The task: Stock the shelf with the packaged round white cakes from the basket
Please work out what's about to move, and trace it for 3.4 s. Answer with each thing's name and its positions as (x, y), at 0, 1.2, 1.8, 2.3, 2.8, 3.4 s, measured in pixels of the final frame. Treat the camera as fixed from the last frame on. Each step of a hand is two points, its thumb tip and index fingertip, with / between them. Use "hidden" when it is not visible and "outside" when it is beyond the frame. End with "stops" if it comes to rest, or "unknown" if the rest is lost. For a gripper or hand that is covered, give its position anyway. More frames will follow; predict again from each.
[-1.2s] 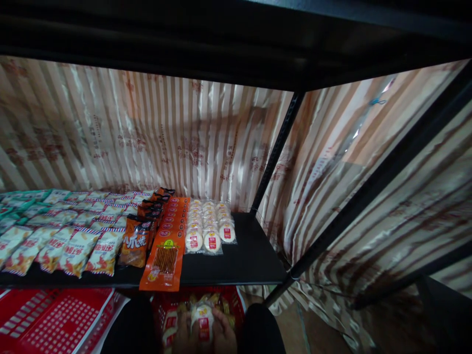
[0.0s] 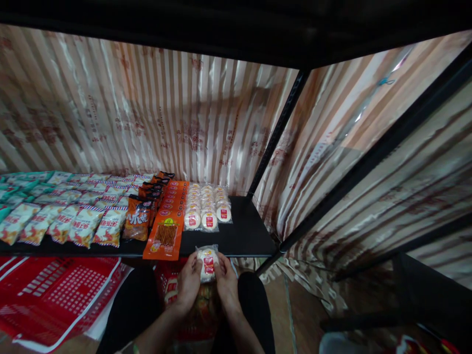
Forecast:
packaged round white cake: (207, 264) (228, 237) (230, 232) (231, 225) (228, 221) (226, 218)
left hand: (201, 260)/(200, 255) (218, 241)/(220, 235) (222, 239)/(224, 232) (225, 233)/(227, 227) (226, 229)/(224, 222) (225, 230)/(218, 218)
right hand: (215, 262)/(215, 255) (236, 239)/(235, 235) (235, 234)/(236, 229) (236, 229)/(236, 225) (234, 225)/(234, 221) (230, 221)/(231, 217)

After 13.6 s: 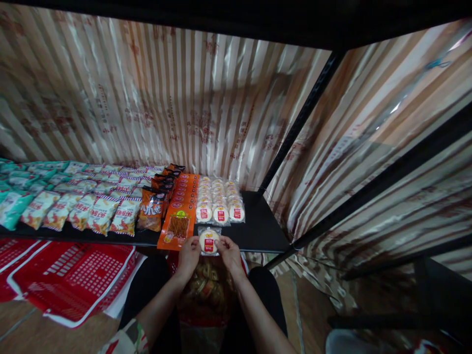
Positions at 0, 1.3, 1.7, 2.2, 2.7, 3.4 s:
packaged round white cake: (209, 242) (205, 225) (204, 222) stops
left hand: (200, 245)/(203, 241) (196, 229)/(200, 224) (196, 226)/(198, 220) (196, 224)/(198, 218) (196, 224)/(198, 218) (196, 229)/(202, 223)
right hand: (215, 240)/(216, 240) (213, 223)/(213, 220) (213, 224)/(213, 218) (214, 226)/(213, 217) (213, 227)/(213, 217) (214, 228)/(211, 221)

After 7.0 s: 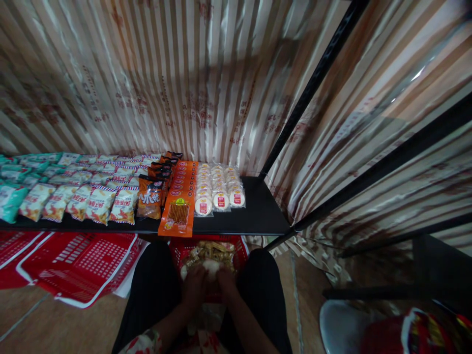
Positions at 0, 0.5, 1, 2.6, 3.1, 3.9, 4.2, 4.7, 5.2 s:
packaged round white cake: (212, 268) (213, 264) (218, 261) (215, 256) (211, 269) (223, 257) (222, 250) (224, 237) (227, 219)
left hand: (204, 278)/(209, 275) (203, 273)/(205, 263) (210, 267)/(214, 260) unknown
right hand: (216, 273)/(216, 270) (220, 270)/(219, 265) (224, 263)/(225, 260) (222, 263)/(221, 252) (212, 269)/(214, 250) (228, 252)/(232, 244) (230, 248)/(232, 240) (232, 238)/(231, 231) (235, 221)/(235, 215)

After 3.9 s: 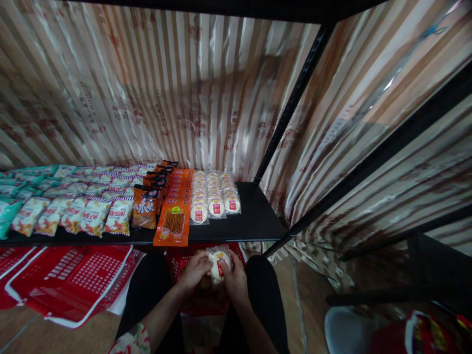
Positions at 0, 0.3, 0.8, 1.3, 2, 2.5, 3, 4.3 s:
packaged round white cake: (218, 265) (218, 258) (219, 245) (221, 226) (219, 217) stops
left hand: (215, 263)/(214, 259) (214, 259)/(213, 258) (212, 244)/(214, 242) (214, 226)/(214, 225) (213, 224)/(212, 216) (212, 224)/(214, 215) (213, 227)/(217, 218) (215, 236)/(222, 232)
right hand: (224, 259)/(228, 251) (225, 255)/(228, 247) (227, 245)/(227, 238) (229, 228)/(230, 221) (226, 220)/(227, 215) (225, 217)/(225, 212) unknown

